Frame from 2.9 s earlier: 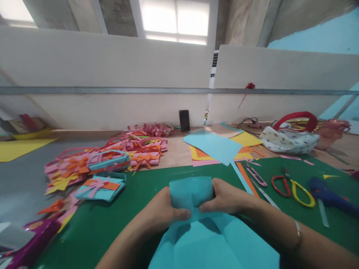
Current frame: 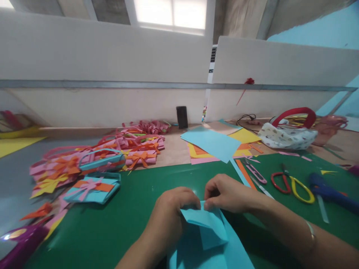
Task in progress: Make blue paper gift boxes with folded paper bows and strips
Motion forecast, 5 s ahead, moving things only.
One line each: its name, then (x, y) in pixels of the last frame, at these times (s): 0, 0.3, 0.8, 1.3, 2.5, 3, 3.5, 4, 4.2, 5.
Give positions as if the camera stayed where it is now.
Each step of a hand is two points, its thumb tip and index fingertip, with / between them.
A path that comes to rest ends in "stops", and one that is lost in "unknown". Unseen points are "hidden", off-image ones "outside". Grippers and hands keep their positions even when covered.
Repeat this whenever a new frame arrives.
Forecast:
folded blue paper box: (206, 238) (200, 238) (203, 235) (204, 237) (204, 254) (204, 251) (205, 245) (208, 240) (207, 245) (204, 205)
left hand: (192, 215)/(202, 216) (186, 223)/(200, 202) (186, 210)/(196, 208) (178, 213)/(197, 195) (174, 216)/(182, 218) (182, 212)/(189, 214) (185, 201)/(188, 210) (186, 201)/(187, 208) (189, 200)/(190, 208) (190, 176)/(194, 176)
right hand: (206, 209)/(208, 209) (206, 209)/(206, 210) (203, 208)/(200, 208) (206, 203)/(201, 212) (216, 206)/(217, 215) (216, 208)/(212, 213) (211, 199)/(210, 206) (215, 196)/(214, 202) (214, 199)/(214, 206) (218, 196)/(209, 187)

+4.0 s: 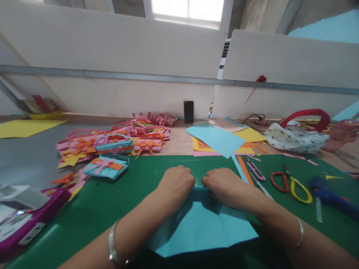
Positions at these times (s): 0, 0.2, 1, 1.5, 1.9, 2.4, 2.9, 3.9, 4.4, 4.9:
folded blue paper box: (201, 220) (199, 224) (200, 191) (176, 202) (193, 165) (190, 167) (190, 169) (194, 168) (195, 165) (194, 161)
left hand: (185, 186)/(185, 192) (187, 185)/(188, 193) (190, 163)/(194, 164) (196, 178)/(190, 188) (195, 184)/(192, 190) (178, 180)/(182, 185) (182, 181)/(183, 183) (184, 185)/(183, 191) (191, 185)/(187, 180) (199, 176)/(196, 169)
right hand: (212, 185)/(211, 190) (210, 188)/(210, 193) (215, 186)/(207, 177) (199, 192)/(195, 193) (204, 179)/(204, 181) (204, 182)/(202, 185) (204, 180)/(202, 180) (209, 182)/(207, 187) (210, 180)/(206, 185) (201, 173)/(199, 178)

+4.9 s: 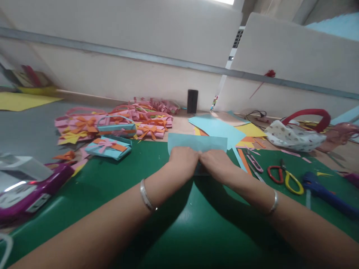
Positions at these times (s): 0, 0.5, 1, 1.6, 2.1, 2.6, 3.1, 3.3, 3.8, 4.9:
folded blue paper box: (198, 149) (194, 154) (195, 156) (197, 156) (198, 155) (198, 150) (198, 157) (197, 157) (198, 151) (203, 137)
left hand: (202, 163)/(199, 156) (186, 178)/(187, 184) (188, 189)/(185, 172) (184, 186)/(184, 175) (181, 186)/(183, 174) (184, 171)/(186, 155) (186, 171)/(184, 180) (184, 170)/(183, 179) (189, 168)/(193, 155) (189, 139)/(193, 140)
right hand: (204, 160)/(201, 165) (211, 175)/(209, 176) (220, 182)/(205, 172) (214, 179)/(209, 178) (210, 173)/(205, 174) (194, 170)/(194, 170) (209, 173)/(209, 179) (206, 176)/(206, 179) (202, 171)/(198, 174) (203, 146)/(198, 148)

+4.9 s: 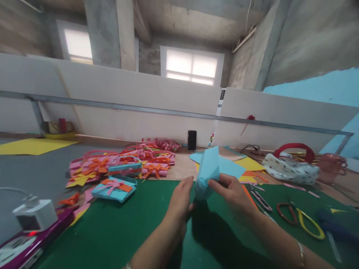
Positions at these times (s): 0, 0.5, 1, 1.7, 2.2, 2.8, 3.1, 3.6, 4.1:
left hand: (194, 176)/(198, 177) (205, 192)/(206, 180) (207, 193)/(207, 184) (198, 187)/(197, 180) (198, 186)/(199, 181) (203, 192)/(200, 185) (211, 199)/(204, 176) (207, 199)/(206, 180) (197, 191)/(195, 189)
right hand: (208, 182)/(204, 184) (208, 185)/(204, 182) (205, 189)/(202, 184) (202, 195)/(201, 190) (207, 189)/(200, 180) (208, 186)/(200, 183) (207, 188)/(199, 190) (204, 193)/(198, 190) (206, 189)/(201, 190)

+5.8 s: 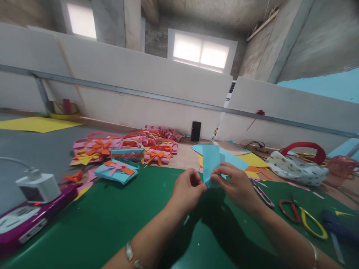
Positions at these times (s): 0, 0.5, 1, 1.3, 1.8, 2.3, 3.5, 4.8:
folded blue paper box: (211, 166) (210, 168) (210, 169) (212, 175) (211, 179) (210, 179) (209, 175) (208, 175)
left hand: (207, 187)/(201, 184) (206, 188)/(209, 186) (201, 183)/(203, 182) (202, 184)/(204, 182) (205, 179)/(203, 182) (209, 181)/(205, 186) (206, 182)/(205, 186) (201, 185)/(204, 180)
right hand: (212, 174)/(213, 182) (213, 176)/(212, 183) (213, 179)/(213, 176) (215, 176)/(210, 176) (213, 181)/(208, 171) (211, 177)/(209, 179) (212, 176)/(208, 178) (210, 186)/(202, 159)

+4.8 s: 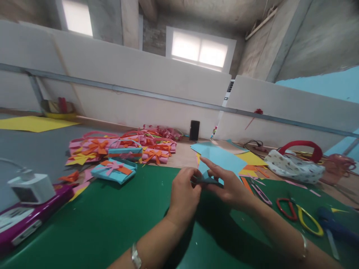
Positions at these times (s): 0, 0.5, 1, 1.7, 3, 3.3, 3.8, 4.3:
folded blue paper box: (206, 174) (208, 168) (205, 166) (206, 166) (214, 173) (213, 181) (211, 181) (219, 184)
left hand: (199, 184)/(202, 179) (199, 181)/(202, 178) (202, 174)/(197, 172) (203, 178)/(199, 177) (200, 184)/(206, 184) (199, 185)/(207, 186) (199, 183)/(205, 183) (213, 175)/(208, 163)
right hand: (208, 185)/(200, 158) (210, 179)/(201, 172) (213, 179)/(205, 178) (214, 178)/(208, 177) (217, 172)/(206, 165) (216, 174)/(218, 178) (215, 175)/(214, 182) (224, 169)/(216, 170)

